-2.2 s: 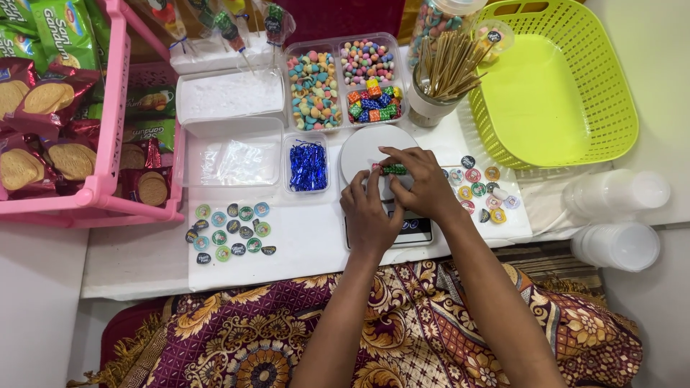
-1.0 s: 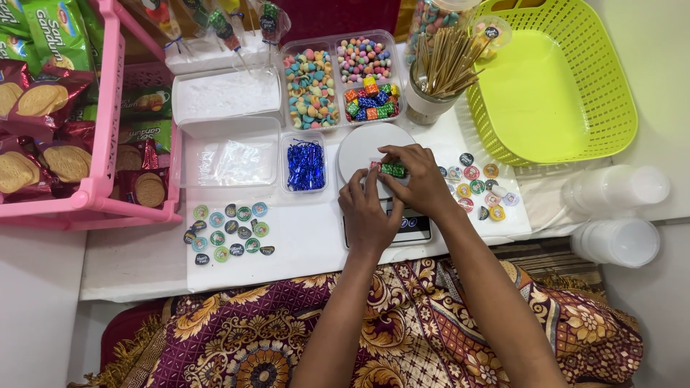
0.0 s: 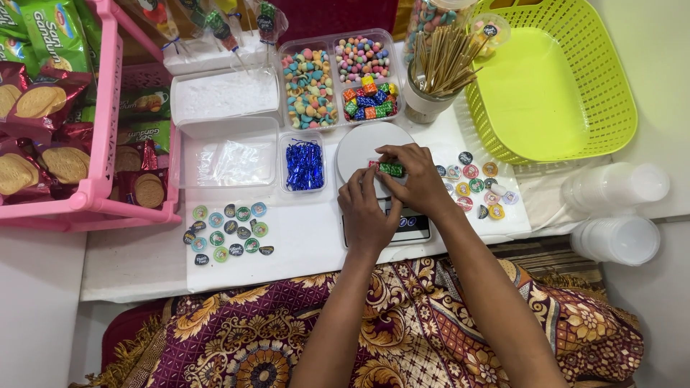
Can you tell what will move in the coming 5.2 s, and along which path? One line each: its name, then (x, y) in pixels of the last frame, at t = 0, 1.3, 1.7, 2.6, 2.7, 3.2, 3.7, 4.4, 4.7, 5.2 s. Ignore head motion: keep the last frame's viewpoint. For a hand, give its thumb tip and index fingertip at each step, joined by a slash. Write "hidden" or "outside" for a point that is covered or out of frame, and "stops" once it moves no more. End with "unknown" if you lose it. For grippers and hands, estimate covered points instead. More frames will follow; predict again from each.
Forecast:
left hand: (393, 198)/(376, 166) (394, 193)/(375, 165) (398, 196)/(376, 166) (396, 195)/(372, 164) (397, 196)/(373, 164) (402, 201)/(372, 162) (395, 195)/(369, 164) (391, 194)/(377, 175) (384, 197)/(378, 185) (383, 197)/(378, 193)
right hand: (380, 174)/(378, 149) (403, 175)/(398, 151) (402, 174)/(397, 151) (402, 169)/(399, 141) (401, 167)/(398, 138) (406, 172)/(399, 135) (405, 160)/(405, 136) (393, 168)/(394, 147) (377, 167)/(381, 156) (376, 170)/(384, 156)

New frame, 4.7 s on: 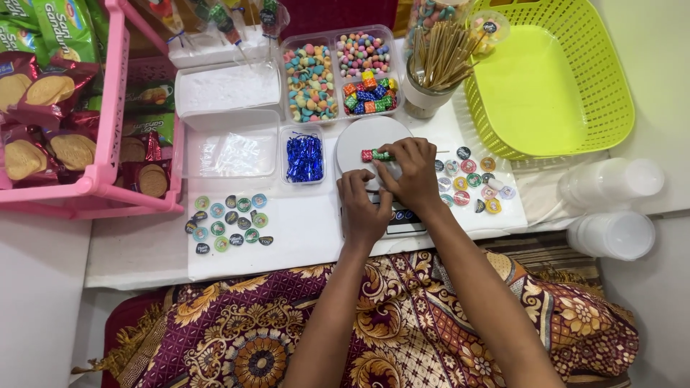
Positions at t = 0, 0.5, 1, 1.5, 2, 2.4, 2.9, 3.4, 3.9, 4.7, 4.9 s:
small clear plastic bag: hidden hidden hidden hidden (193, 108) (198, 105) (375, 163) (389, 160) (380, 174) stops
left hand: (381, 190)/(375, 179) (380, 189)/(375, 186) (246, 157)/(223, 139) (210, 139)/(196, 114) (215, 120)/(183, 102) (219, 95)/(193, 95) (359, 152)/(333, 112) (366, 156)/(371, 148) (364, 172)/(370, 187) (389, 183)/(370, 152) (392, 184)/(378, 168)
right hand: (374, 161)/(379, 150) (374, 164)/(381, 150) (376, 163)/(383, 151) (378, 161)/(383, 153) (380, 160)/(384, 153) (379, 161)/(384, 155) (408, 152)/(398, 133) (421, 132)/(419, 137) (394, 155)/(410, 116) (392, 152)/(397, 153) (396, 155)/(404, 134)

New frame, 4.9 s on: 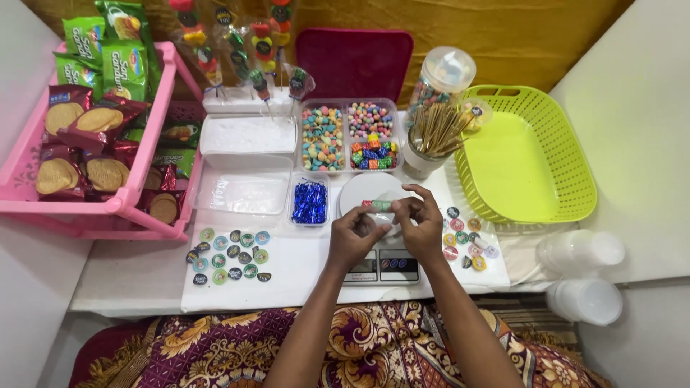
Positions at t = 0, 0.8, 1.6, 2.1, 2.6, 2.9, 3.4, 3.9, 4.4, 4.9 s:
small clear plastic bag: (383, 217) (389, 225) (372, 207) (367, 200) (356, 192) (361, 197) (362, 200) (359, 205) (363, 208) (367, 209)
left hand: (390, 228)/(379, 214) (384, 222)/(383, 226) (356, 208)/(373, 217) (364, 208)/(364, 205) (366, 207)/(360, 207) (365, 204)/(358, 205) (364, 204)/(356, 203) (364, 205)/(356, 205) (339, 200)/(349, 197) (342, 200)/(350, 200)
right hand: (396, 203)/(404, 186) (399, 211)/(393, 211) (365, 225)/(377, 227) (377, 216)/(381, 218) (373, 223)/(375, 215) (380, 212)/(391, 210) (378, 211)/(387, 221) (371, 208)/(369, 204) (366, 223)/(371, 197) (365, 232)/(367, 204)

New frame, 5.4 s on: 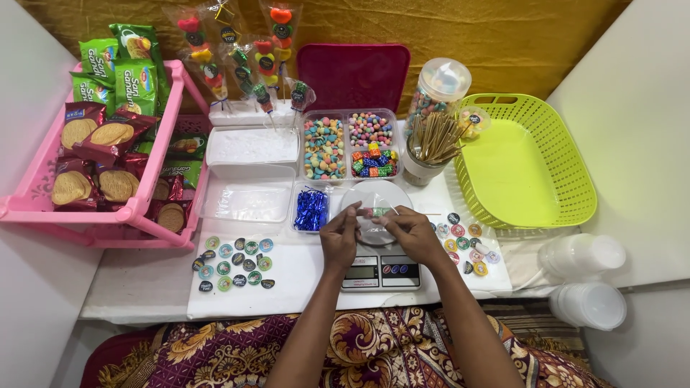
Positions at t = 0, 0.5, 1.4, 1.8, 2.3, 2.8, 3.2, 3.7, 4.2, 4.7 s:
small clear plastic bag: (372, 216) (379, 215) (373, 213) (373, 215) (375, 218) (376, 219) (371, 221) (363, 225) (364, 216) (348, 221)
left hand: (353, 210)/(361, 203) (361, 215)/(372, 214) (356, 213)/(362, 214) (351, 212)/(359, 210) (373, 218)/(367, 210) (367, 215)/(364, 208) (354, 209)/(358, 218) (363, 215)/(355, 212) (345, 217)/(353, 200) (353, 212)/(351, 210)
right hand: (381, 223)/(376, 226) (389, 228)/(386, 230) (387, 230)/(391, 208) (393, 241)/(391, 219) (391, 247)/(388, 221) (390, 237)/(392, 208) (386, 235)/(384, 214) (376, 236)/(374, 227) (375, 233)/(381, 208) (364, 241)/(360, 222)

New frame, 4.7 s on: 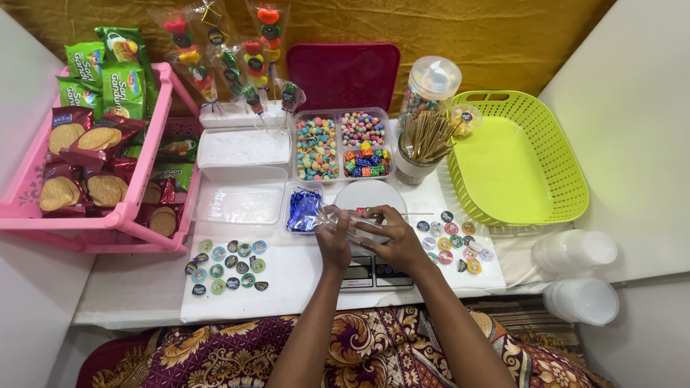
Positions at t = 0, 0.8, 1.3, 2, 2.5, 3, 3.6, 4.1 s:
skewer with red and green wrapped candies: (375, 212) (375, 212) (378, 214) (377, 209) (373, 209) (370, 199) stops
small clear plastic bag: (341, 221) (323, 206) (326, 202) (323, 199) (357, 201) (371, 200) (369, 200) (372, 195)
left hand: (345, 212)/(343, 210) (331, 195)/(327, 192) (337, 189)/(323, 186) (343, 188)/(327, 183) (359, 194)/(351, 184) (373, 202)/(378, 196) (388, 210)/(388, 195) (389, 211)/(394, 208)
right hand: (356, 240)/(352, 222) (374, 223)/(376, 202) (382, 223)/(384, 212) (382, 219)/(385, 209) (380, 221)/(383, 209) (388, 217)/(405, 208) stops

